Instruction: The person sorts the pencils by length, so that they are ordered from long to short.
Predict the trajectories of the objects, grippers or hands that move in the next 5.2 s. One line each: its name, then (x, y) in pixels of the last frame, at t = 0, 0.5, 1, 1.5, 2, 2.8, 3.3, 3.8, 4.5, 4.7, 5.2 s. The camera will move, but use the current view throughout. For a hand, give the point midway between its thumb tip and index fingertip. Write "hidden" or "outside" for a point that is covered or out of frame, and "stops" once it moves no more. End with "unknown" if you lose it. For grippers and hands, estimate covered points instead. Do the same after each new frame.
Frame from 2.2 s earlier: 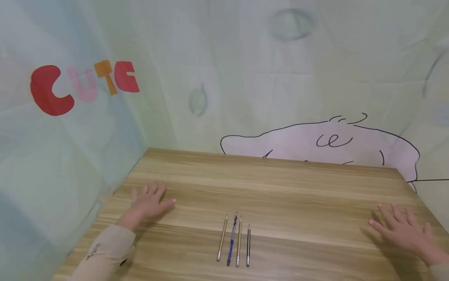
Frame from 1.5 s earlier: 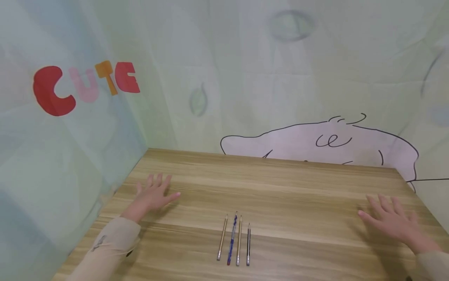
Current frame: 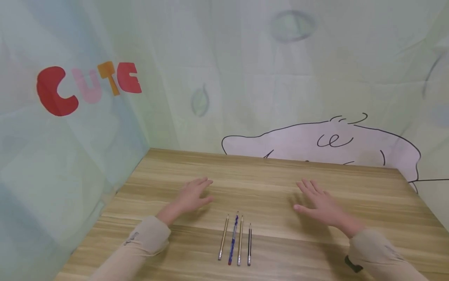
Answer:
left hand: (205, 188) (210, 200) (213, 210) (215, 218) (218, 222) (220, 226) (221, 228) (228, 228) stops
right hand: (286, 193) (269, 197) (254, 208) (244, 216) (239, 220) (227, 226) (227, 227) stops

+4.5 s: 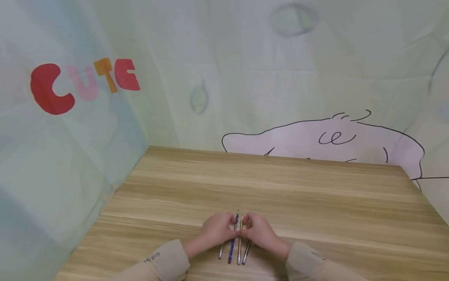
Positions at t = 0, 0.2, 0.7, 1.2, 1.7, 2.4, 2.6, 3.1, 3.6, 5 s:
blue patterned pencil: (234, 238) (234, 238) (234, 238) (233, 238) (232, 238) (233, 233) (238, 228) (254, 210) (265, 207) (276, 196)
yellow-gold pencil with eraser: (240, 240) (240, 240) (241, 240) (244, 239) (245, 237) (246, 233) (249, 227) (264, 209) (273, 204) (290, 197)
left hand: (230, 228) (230, 228) (229, 228) (228, 228) (228, 229) (229, 224) (234, 218) (247, 202) (256, 197) (268, 188)
right hand: (231, 227) (231, 227) (231, 226) (232, 227) (233, 228) (234, 221) (238, 216) (253, 202) (262, 198) (279, 191)

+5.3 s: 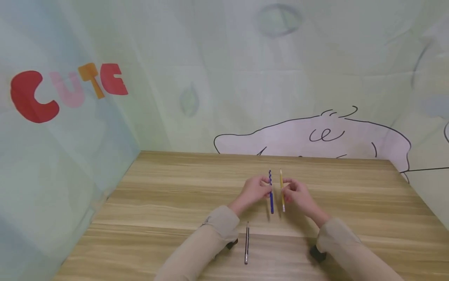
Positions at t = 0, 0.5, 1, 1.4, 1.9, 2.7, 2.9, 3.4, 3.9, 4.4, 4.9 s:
yellow-gold pencil with eraser: (282, 191) (279, 194) (279, 197) stops
left hand: (262, 185) (264, 188) (263, 192) (263, 193) (263, 192) (263, 193) (263, 192) (263, 192) (261, 192) (253, 186) (230, 183)
right hand: (273, 185) (270, 188) (269, 191) (268, 192) (268, 193) (268, 194) (268, 195) (268, 196) (269, 196) (270, 191) (268, 190)

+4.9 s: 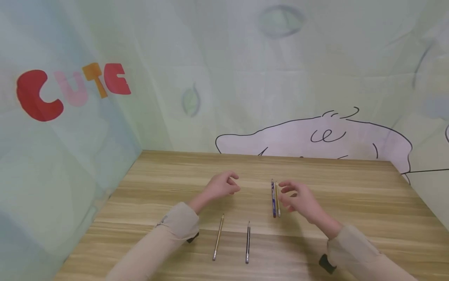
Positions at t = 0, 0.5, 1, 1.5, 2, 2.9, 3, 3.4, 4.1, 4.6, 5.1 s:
gold pencil with eraser: (218, 237) (218, 237) (218, 237) (218, 237) (217, 237) (218, 237) (218, 238) (217, 237) (223, 231) (237, 221) (248, 216)
black pencil with eraser: (248, 242) (248, 242) (248, 242) (248, 242) (246, 242) (252, 242) (252, 242) (253, 242) (256, 241) (256, 227) (259, 218)
left hand: (231, 183) (213, 196) (210, 209) (212, 222) (213, 227) (213, 229) (213, 230) (212, 230) (217, 223) (230, 214) (241, 212)
right hand: (269, 190) (257, 209) (250, 219) (242, 226) (237, 230) (239, 233) (239, 233) (239, 233) (242, 230) (245, 216) (248, 207)

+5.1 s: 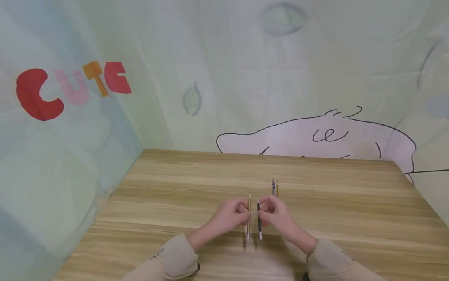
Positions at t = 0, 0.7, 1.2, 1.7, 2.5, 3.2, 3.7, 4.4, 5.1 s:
gold pencil with eraser: (249, 217) (254, 219) (266, 218) (278, 203) (286, 199) (290, 206) (290, 208) (286, 209) (284, 210)
black pencil with eraser: (260, 219) (261, 222) (273, 222) (289, 224) (301, 221) (304, 221) stops
left hand: (241, 212) (247, 213) (259, 212) (269, 197) (277, 194) (279, 197) (281, 196) (278, 193) (274, 194)
right hand: (249, 207) (251, 212) (262, 212) (278, 211) (290, 209) (293, 209) stops

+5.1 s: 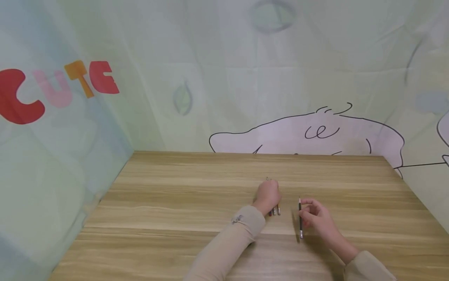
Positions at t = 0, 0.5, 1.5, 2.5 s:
gold pencil with eraser: (279, 208) (279, 208) (279, 199) (279, 199)
black pencil with eraser: (301, 218) (301, 217) (297, 197) (287, 200)
left hand: (268, 193) (269, 194) (265, 186) (235, 184)
right hand: (290, 206) (291, 204) (287, 186) (275, 190)

